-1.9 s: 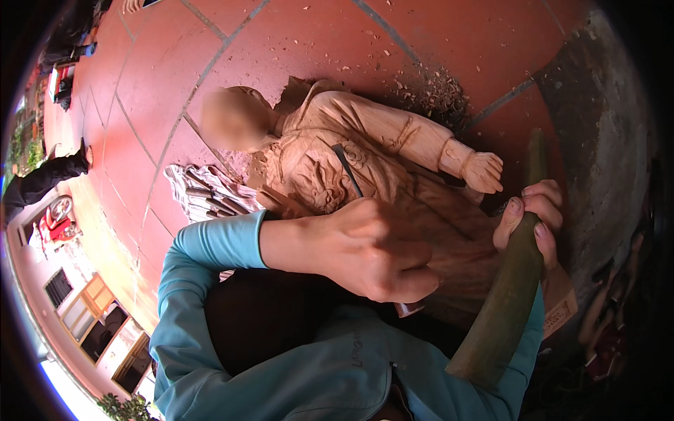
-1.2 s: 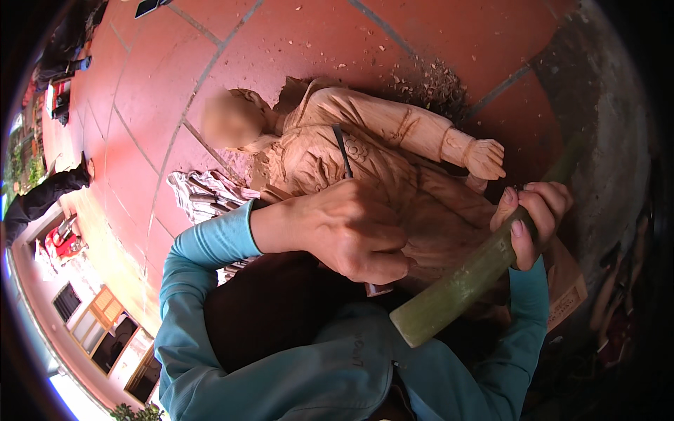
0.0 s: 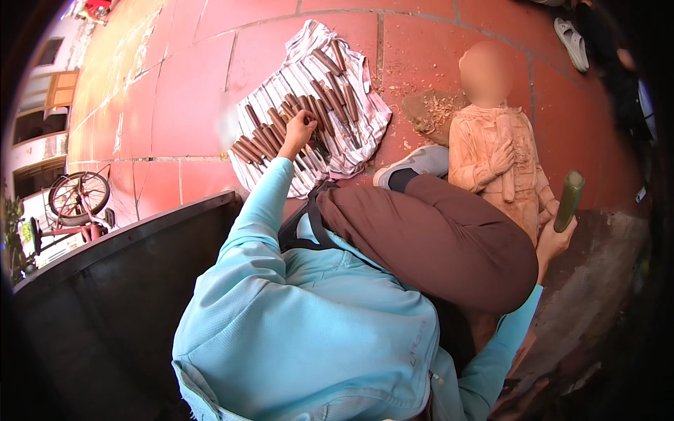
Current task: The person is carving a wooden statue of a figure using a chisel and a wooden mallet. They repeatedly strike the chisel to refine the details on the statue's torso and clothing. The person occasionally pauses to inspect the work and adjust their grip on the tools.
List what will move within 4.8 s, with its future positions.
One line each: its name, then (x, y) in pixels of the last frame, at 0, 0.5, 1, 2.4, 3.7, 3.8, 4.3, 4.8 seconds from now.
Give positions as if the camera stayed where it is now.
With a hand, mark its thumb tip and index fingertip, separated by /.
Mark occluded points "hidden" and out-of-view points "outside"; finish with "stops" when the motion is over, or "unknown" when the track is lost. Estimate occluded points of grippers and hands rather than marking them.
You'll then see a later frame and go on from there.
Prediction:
green club mallet: (567, 205) (569, 204) (574, 204) (554, 216) (598, 146) (597, 138) (597, 131) (600, 137)
wide flat chisel with dark handle: hidden (282, 141) (291, 146) (506, 63) hidden hidden hidden hidden
left hand: (312, 122)/(307, 114) (293, 142)/(285, 144) (298, 150)/(289, 149) (511, 52)/(498, 35) (509, 127)/(524, 106) (512, 129)/(527, 108) (515, 131)/(528, 112) (513, 132)/(526, 115)
right hand: (559, 213)/(570, 211) (559, 210)/(570, 211) (563, 211)/(573, 212) (551, 225)/(567, 223) (595, 145)/(596, 117) (594, 146)/(595, 118) stops

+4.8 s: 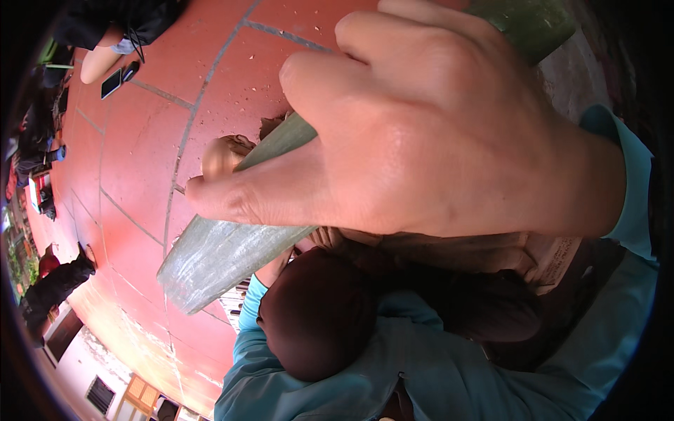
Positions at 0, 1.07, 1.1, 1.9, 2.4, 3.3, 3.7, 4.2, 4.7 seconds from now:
green club mallet: (290, 142) (322, 102) (320, 100) (349, 132) (363, 137) (394, 135) (407, 130) (415, 136) (422, 121)
left hand: (302, 181)/(279, 160) (299, 172)/(282, 151) (298, 171)/(282, 150) (298, 174)/(291, 160) (297, 175)/(278, 154) (291, 170)/(279, 150) (303, 173)/(290, 150) (287, 172)/(269, 151) (291, 162)/(273, 141)
right hand: (329, 145)/(238, 181) (332, 127)/(245, 150) (331, 127)/(244, 150) (329, 115)/(236, 132) (343, 108)/(251, 116) (370, 100)/(292, 95) (383, 94)/(315, 82) (395, 94)/(333, 77) (399, 89)/(344, 68)

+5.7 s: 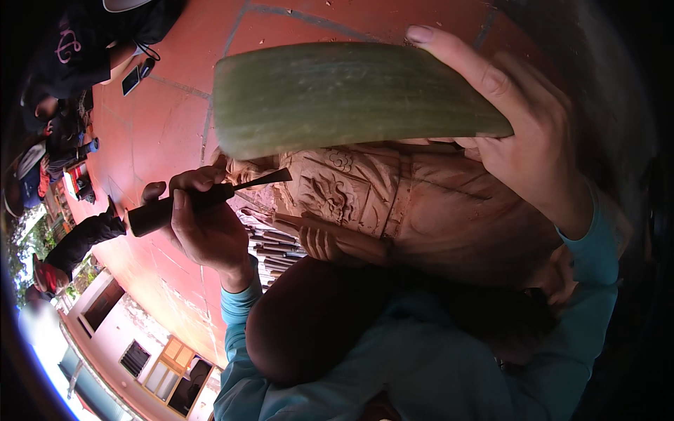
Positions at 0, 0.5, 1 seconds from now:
green club mallet: (384, 95) (460, 51) (467, 48)
wide flat chisel with dark handle: (211, 196) (259, 130) (260, 127)
left hand: (185, 199)/(169, 178) (194, 96)/(212, 84) (202, 88)/(217, 68)
right hand: (457, 105)/(420, 40) (466, 91)/(478, 43) (468, 92)/(481, 43)

